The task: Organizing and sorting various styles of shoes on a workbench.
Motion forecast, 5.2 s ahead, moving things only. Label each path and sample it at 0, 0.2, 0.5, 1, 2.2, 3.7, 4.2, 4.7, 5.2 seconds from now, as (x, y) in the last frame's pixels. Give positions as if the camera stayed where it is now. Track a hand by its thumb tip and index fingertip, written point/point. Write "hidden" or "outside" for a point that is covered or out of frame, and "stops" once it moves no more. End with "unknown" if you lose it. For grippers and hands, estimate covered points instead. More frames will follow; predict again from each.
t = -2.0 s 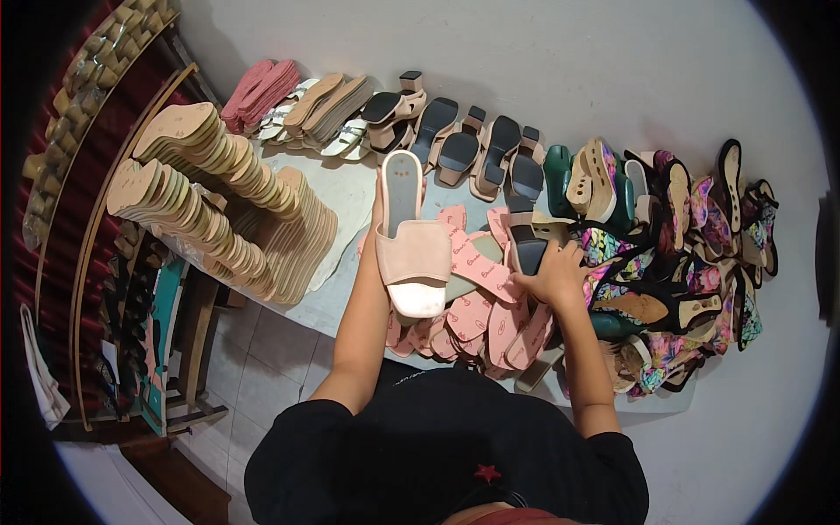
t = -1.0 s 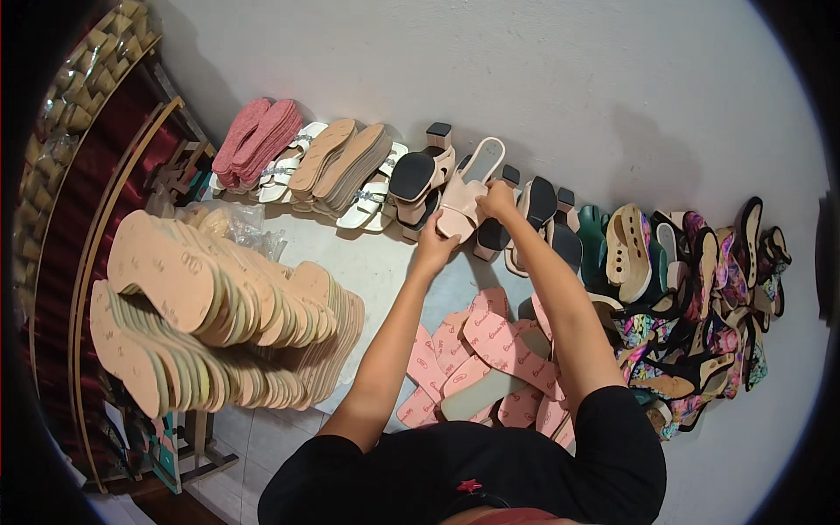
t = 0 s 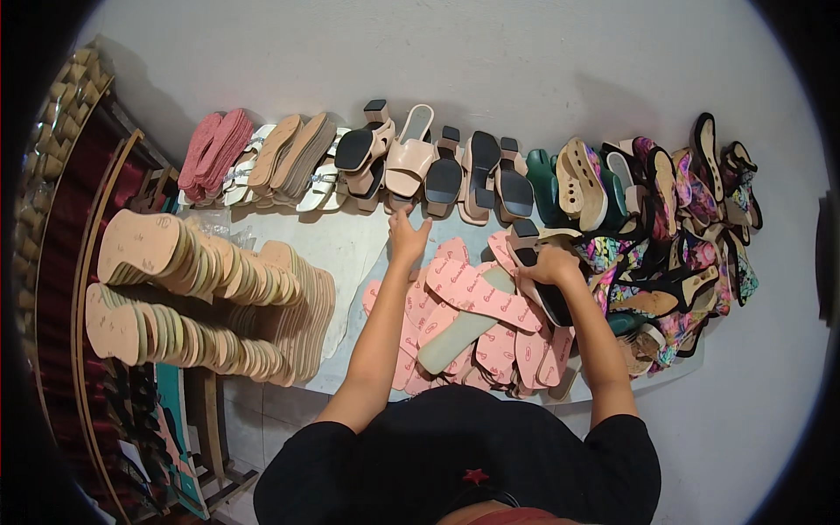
beige block-heel sandal: (541, 273) (543, 276) (552, 255) (475, 135) (412, 139) stops
pink floral wedge with black trim: (660, 190) (660, 190) (660, 190) (660, 190) (660, 190) (665, 193) (660, 187) (678, 192) (687, 173)
left hand: (427, 221)/(406, 206) (435, 238)/(418, 225) (422, 243)/(412, 235) (400, 220)/(395, 215) (414, 194)/(392, 176) (541, 240)/(531, 215) (625, 243)/(626, 223) (643, 222)/(645, 195) (637, 233)/(633, 207)
right hand: (520, 268)/(546, 255) (520, 277)/(544, 268) (532, 244)/(548, 246) (477, 153)/(469, 137) (423, 155)/(400, 151) (657, 239)/(663, 228) (648, 239)/(643, 233) (666, 225)/(682, 210) (691, 196)/(710, 193)

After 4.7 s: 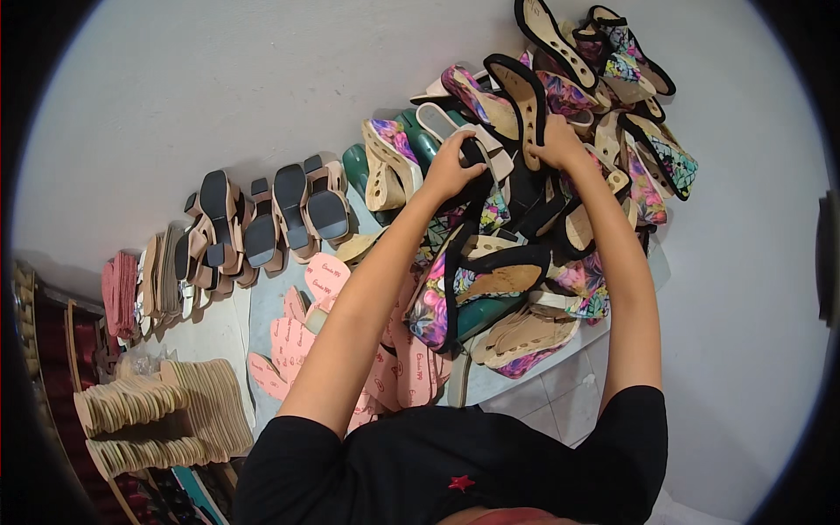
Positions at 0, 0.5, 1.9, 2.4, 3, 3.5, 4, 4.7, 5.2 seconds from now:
beige block-heel sandal: (462, 135) (462, 135) (462, 135) (427, 157) (293, 225) (267, 225) (239, 293) (220, 317) (203, 354)
beige block-heel sandal: hidden hidden hidden hidden (449, 138) (457, 140) (472, 122) (375, 326) (395, 335)
pink floral wedge with black trim: (521, 105) (519, 76) (546, 97) stops
black wedge with rose print: (528, 190) (528, 190) (531, 155) (579, 171) stops
turquoise patterned wedge with black trim: (486, 186) (474, 196) (478, 212) (478, 209) (478, 205) (478, 205) (478, 205) (478, 205) hidden
left hand: (483, 168)/(470, 135) (470, 189)/(456, 160) (473, 221)/(469, 200) (396, 156)/(417, 150) (296, 245)/(277, 231) (273, 244)/(258, 234) (249, 317)/(244, 301) (223, 336)/(212, 321) (220, 309)/(220, 289)
right hand: (528, 151)/(545, 123) (544, 100)/(570, 83) (524, 144)/(526, 136) (416, 209)/(407, 194) (476, 164)/(466, 141) (468, 152)/(467, 142) (480, 104)/(488, 96) (327, 342)/(328, 334) (278, 333)/(272, 309)

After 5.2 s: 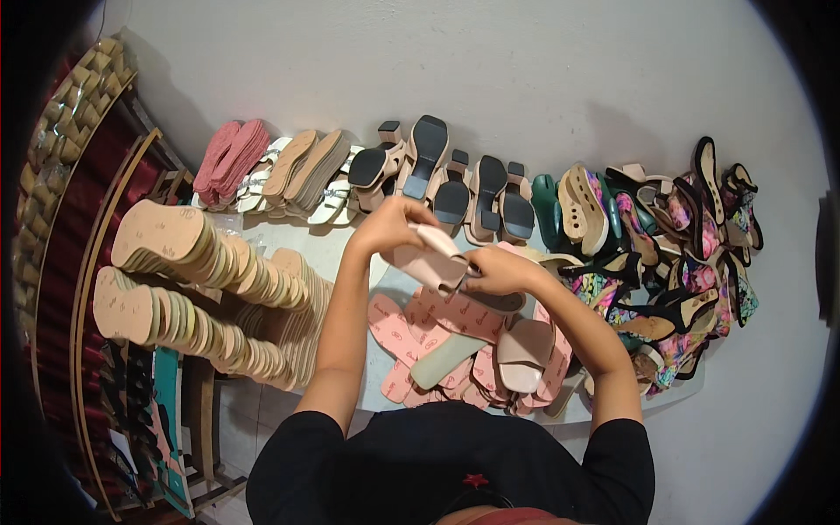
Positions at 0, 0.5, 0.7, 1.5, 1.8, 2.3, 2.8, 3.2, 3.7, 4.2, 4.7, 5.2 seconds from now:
beige block-heel sandal: (440, 266) (463, 172) (457, 174) (463, 164) (463, 164) (463, 164) (463, 164) (463, 164) (463, 164) hidden hidden hidden
beige block-heel sandal: (525, 344) (525, 344) (525, 344) (525, 344) (520, 331) (530, 295) (482, 220) (480, 230) (503, 245) (456, 169) stops
left hand: (423, 236)/(433, 217) (431, 202)/(431, 177) (426, 201)/(426, 180) (430, 200)/(424, 173) (457, 221)/(452, 204) (479, 253)/(481, 251) (444, 202)/(475, 216) (461, 244)/(464, 224) (476, 211)/(475, 197) (445, 199)/(435, 179) (456, 205)/(437, 180) (460, 211)/(446, 191)
right hand: (471, 287)/(465, 265) (467, 184)/(463, 186) (457, 182)/(457, 185) (488, 192)/(499, 189) (512, 293)/(540, 279) (533, 257)/(545, 235) (481, 237)/(488, 208) (504, 261)/(515, 205) (498, 256)/(497, 228) (462, 153)/(458, 164) (462, 159)/(467, 163) (478, 184)/(483, 189)

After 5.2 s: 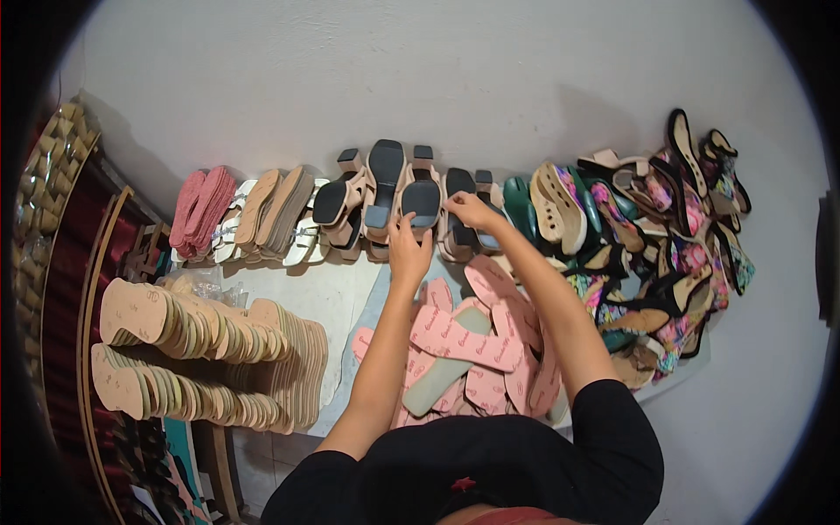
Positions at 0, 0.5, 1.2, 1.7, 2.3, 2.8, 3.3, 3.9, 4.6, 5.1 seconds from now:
beige block-heel sandal: (609, 160) (609, 160) (609, 160) (609, 160) (608, 160) (601, 161) (602, 160) (628, 131) (545, 225) (538, 233)
left hand: (428, 232)/(411, 215) (528, 271)/(522, 255) (621, 265)/(616, 236) (624, 300)/(627, 283) (628, 303)/(632, 284) (626, 299)/(632, 282) (627, 299)/(633, 281) (626, 253)/(604, 223) (553, 240)/(561, 240) (547, 249)/(547, 248)
right hand: (444, 200)/(451, 204) (593, 253)/(588, 246) (679, 249)/(673, 238) (633, 193)/(628, 183) (619, 172)/(616, 157) (617, 163)/(616, 155) (627, 163)/(621, 152) (635, 189)/(647, 154) (608, 173)/(607, 164) (611, 175)/(607, 170)

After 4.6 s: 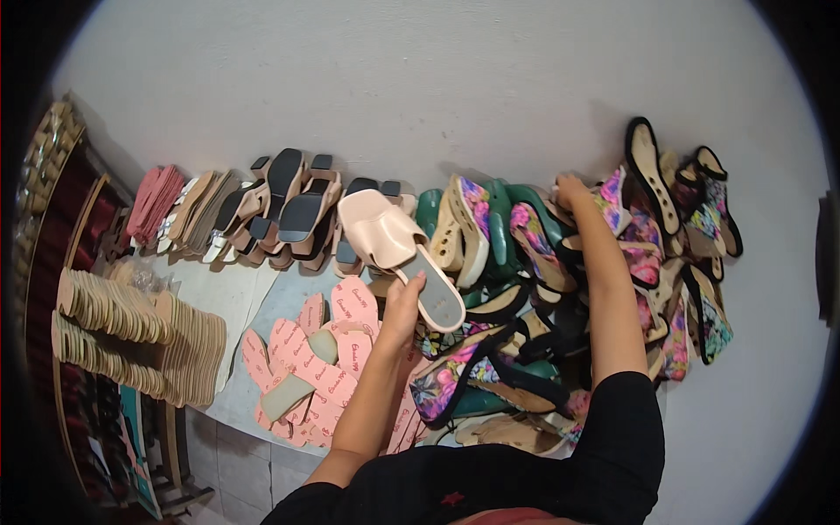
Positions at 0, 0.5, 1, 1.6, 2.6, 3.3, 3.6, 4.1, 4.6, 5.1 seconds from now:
beige block-heel sandal: (399, 256) (394, 261) (382, 278) (290, 309) (281, 225) (228, 237) (214, 250) (234, 265) (318, 219) (317, 213)
beige block-heel sandal: (564, 199) (563, 205) (547, 181) (439, 271) (488, 310) (445, 328) (326, 328) (326, 328) (326, 328) (318, 325)
left hand: (417, 274)/(435, 273) (413, 283)/(423, 281) (408, 286)/(420, 276) (329, 308)/(333, 280) (354, 258)/(350, 221) (298, 233)/(297, 207) (258, 233)/(268, 206) (295, 193)/(305, 184) (306, 259)/(302, 245) (322, 350)/(322, 305)
right hand: (554, 192)/(556, 182) (558, 195)/(555, 188) (568, 171)/(568, 121) (503, 200)/(479, 177) (573, 278)/(560, 262) (498, 256)/(470, 252) (373, 281)/(380, 248) (329, 259)/(334, 253) (360, 208)/(372, 208) (361, 203)/(374, 197)

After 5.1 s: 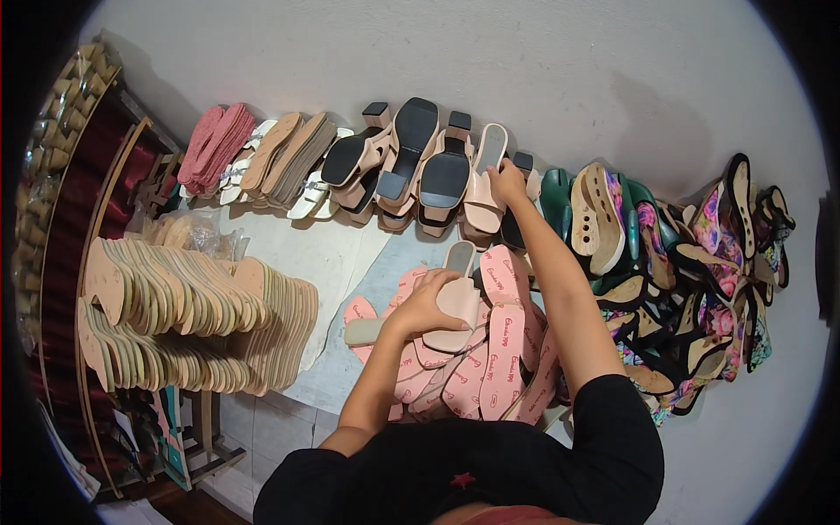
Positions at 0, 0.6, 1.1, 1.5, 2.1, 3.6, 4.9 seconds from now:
beige block-heel sandal: (487, 180) (500, 164) (500, 164) (500, 164) hidden hidden hidden
beige block-heel sandal: (453, 299) (460, 290) (497, 253) (519, 203) (493, 180) stops
turquoise patterned wedge with black trim: hidden hidden hidden hidden hidden (663, 307) (631, 272)
left hand: (461, 328)/(458, 277) (465, 321)/(459, 266) (505, 300)/(489, 236) (497, 258)/(489, 229) (490, 246)/(498, 207) (659, 331)/(662, 298) (621, 254)/(610, 233)
right hand: (489, 169)/(499, 165) (491, 233)/(495, 237) (517, 216)/(493, 221) (532, 159)/(519, 168) (494, 143)/(506, 140) (692, 335)/(702, 315) (744, 290)/(743, 283)

